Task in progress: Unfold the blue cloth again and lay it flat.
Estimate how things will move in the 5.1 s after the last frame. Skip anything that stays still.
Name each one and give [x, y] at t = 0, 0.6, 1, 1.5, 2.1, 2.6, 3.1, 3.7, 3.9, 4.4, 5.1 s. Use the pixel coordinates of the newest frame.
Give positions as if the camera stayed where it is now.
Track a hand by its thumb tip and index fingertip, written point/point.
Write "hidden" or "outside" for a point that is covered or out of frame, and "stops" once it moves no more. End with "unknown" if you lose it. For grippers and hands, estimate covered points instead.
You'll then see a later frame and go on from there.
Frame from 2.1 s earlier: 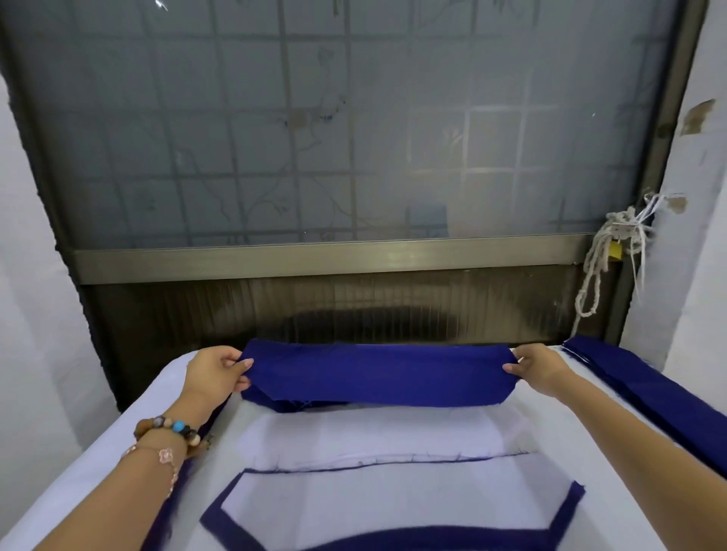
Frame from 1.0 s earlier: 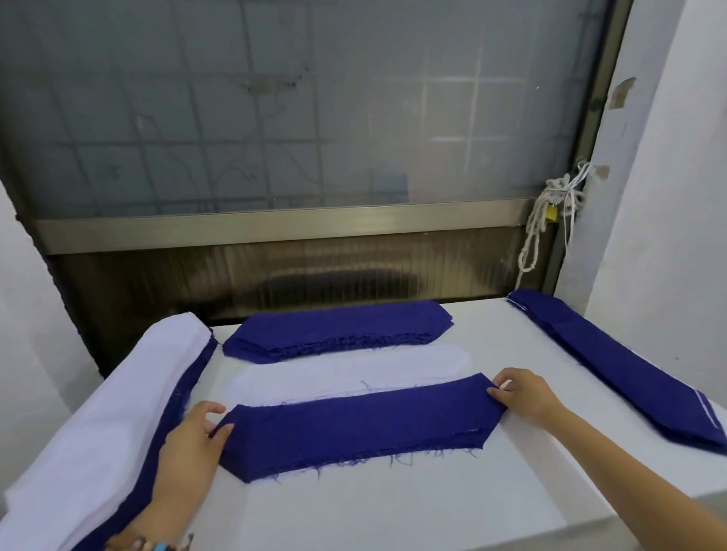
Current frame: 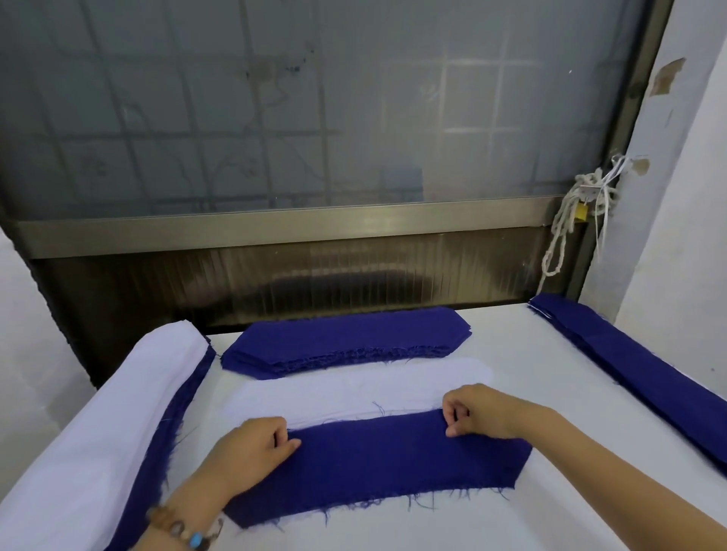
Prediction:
blue cloth panel with pointed ends: [348, 335] [348, 335] [348, 335] [348, 335] [348, 332] [348, 335] [353, 332] [358, 327] [361, 347] [375, 438] [373, 455]
left hand: [297, 438]/[277, 451] [328, 329]/[327, 332] [334, 325]/[336, 320] [339, 323]/[337, 323] [340, 325]/[338, 314] [307, 328]/[304, 324] [251, 331]/[246, 331] [224, 328]/[224, 330] [213, 352]/[213, 356] [208, 444]/[210, 445] [217, 455]/[221, 449]
right hand: [445, 429]/[451, 427] [360, 334]/[360, 328] [362, 325]/[361, 316] [363, 327]/[361, 322] [357, 326]/[350, 311] [398, 318]/[395, 312] [457, 313]/[455, 307] [483, 298]/[487, 299] [494, 316]/[502, 321] [518, 402]/[518, 391] [512, 417]/[510, 398]

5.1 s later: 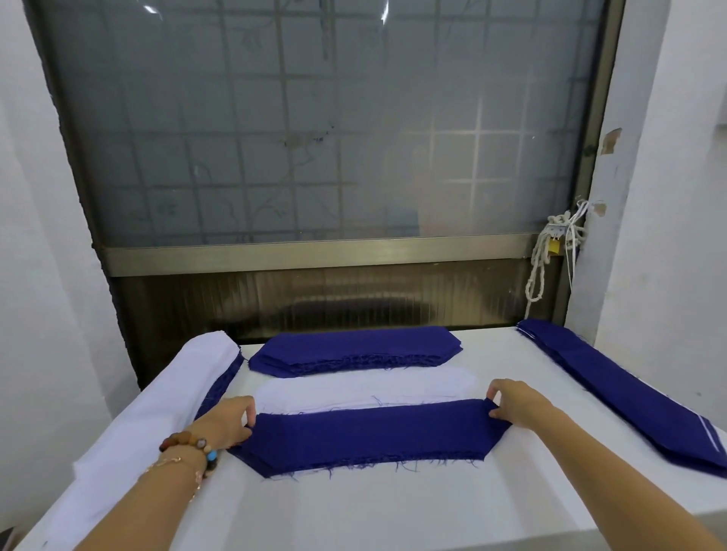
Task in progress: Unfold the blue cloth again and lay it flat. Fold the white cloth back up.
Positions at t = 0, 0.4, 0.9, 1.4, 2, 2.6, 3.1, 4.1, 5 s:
thin white cloth strip: [366, 390] [366, 390] [366, 390] [366, 390] [368, 388] [365, 392] [366, 390] [365, 392] [373, 424]
left hand: [246, 430]/[250, 424] [276, 403]/[284, 390] [359, 396]/[352, 401] [369, 372]/[364, 364] [371, 369]/[366, 370] [364, 367]/[358, 373] [370, 372]/[365, 373] [281, 383]/[276, 373] [266, 425]/[254, 410]
right hand: [489, 412]/[488, 397] [462, 397]/[458, 382] [393, 395]/[394, 392] [372, 383]/[372, 370] [370, 381]/[372, 375] [370, 376]/[371, 367] [372, 377]/[369, 373] [458, 362]/[459, 350] [485, 404]/[494, 398]

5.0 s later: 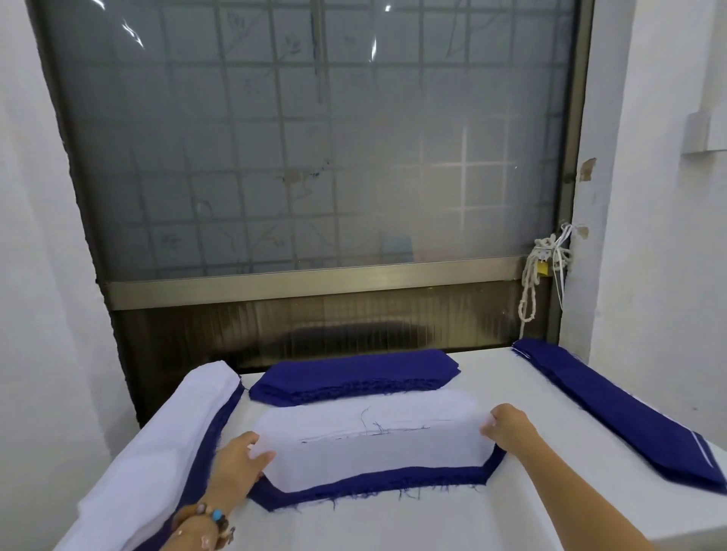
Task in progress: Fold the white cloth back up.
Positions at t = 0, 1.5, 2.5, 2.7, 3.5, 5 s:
thin white cloth strip: [366, 414] [366, 421] [365, 420] [366, 419] [371, 419] [365, 433]
left hand: [269, 456]/[256, 441] [362, 405]/[359, 402] [364, 403]/[362, 401] [361, 403]/[359, 401] [356, 406]/[355, 399] [251, 444]/[252, 454]
right hand: [484, 427]/[493, 420] [375, 410]/[375, 403] [374, 409]/[373, 398] [373, 408]/[374, 395] [408, 405]/[403, 391] [472, 409]/[483, 399]

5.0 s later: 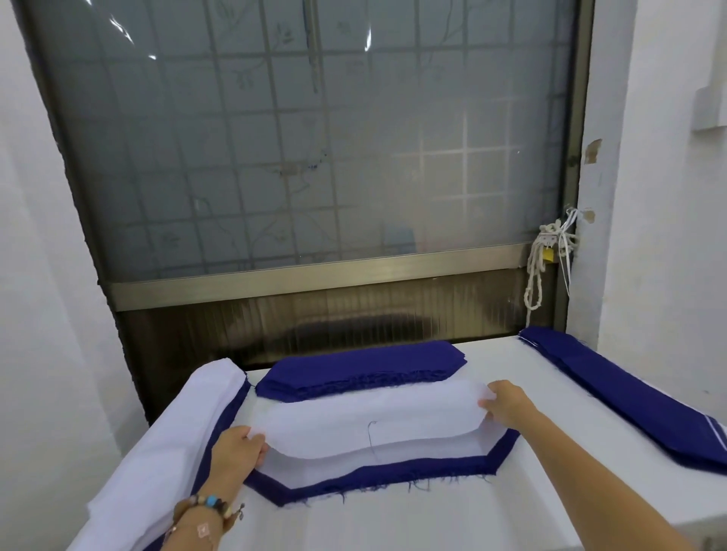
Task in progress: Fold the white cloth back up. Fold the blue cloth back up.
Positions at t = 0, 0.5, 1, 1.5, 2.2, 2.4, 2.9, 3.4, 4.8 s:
thin white cloth strip: [373, 426] [380, 446] stops
left hand: [258, 440]/[260, 450] [270, 449]/[257, 466] [285, 441]/[300, 427] [343, 436]/[345, 430] [348, 368]/[348, 351] [353, 363]/[352, 361] [355, 356]/[353, 351] [354, 357]/[357, 348] [311, 351]/[302, 357]
right hand: [480, 399]/[490, 388] [488, 420]/[496, 401] [476, 412]/[463, 395] [426, 421]/[427, 415] [389, 358]/[383, 352] [378, 358]/[370, 352] [372, 357]/[369, 350] [374, 354]/[367, 344] [379, 350]/[381, 347]

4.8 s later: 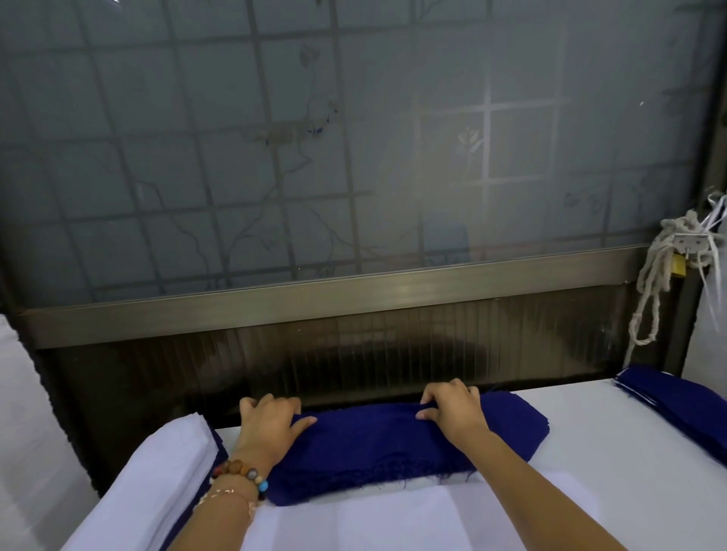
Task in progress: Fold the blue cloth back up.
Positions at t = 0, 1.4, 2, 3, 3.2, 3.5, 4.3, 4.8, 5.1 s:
blue cloth panel with pointed ends: [373, 435] [396, 426] [432, 544] outside stops
left hand: [315, 411]/[302, 420] [271, 425]/[264, 433] outside outside outside [303, 504]/[306, 479] [385, 418]/[380, 413] [396, 420]/[383, 426] [390, 416]/[379, 414]
right hand: [416, 408]/[418, 401] [524, 398]/[537, 402] [613, 493]/[650, 515] outside/[640, 541] [607, 533]/[614, 505] [515, 476]/[509, 455] [430, 432]/[413, 399] [412, 416]/[413, 416] [413, 417]/[409, 402]

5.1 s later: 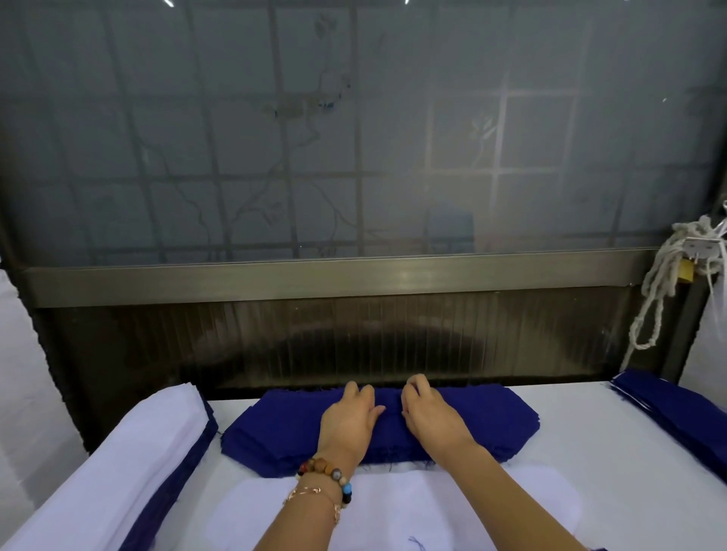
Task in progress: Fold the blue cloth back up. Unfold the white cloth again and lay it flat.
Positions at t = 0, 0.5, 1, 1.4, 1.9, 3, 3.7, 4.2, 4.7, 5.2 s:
blue cloth panel with pointed ends: [383, 420] [383, 420] [384, 420] [385, 419] [384, 418] [409, 516] outside outside stops
left hand: [382, 399]/[371, 397] [383, 404]/[372, 393] [384, 407]/[376, 402] [383, 401]/[382, 393] [296, 407]/[285, 397] [215, 501]/[213, 510] outside outside/[235, 529] [357, 506]/[361, 472] [389, 484]/[380, 477]
right hand: [404, 403]/[401, 388] [404, 411]/[398, 389] [402, 406]/[398, 389] [411, 407]/[404, 393] [500, 406]/[502, 394] [602, 494]/[618, 492] outside outside/[601, 524] [451, 493]/[445, 477] [409, 485]/[417, 476]

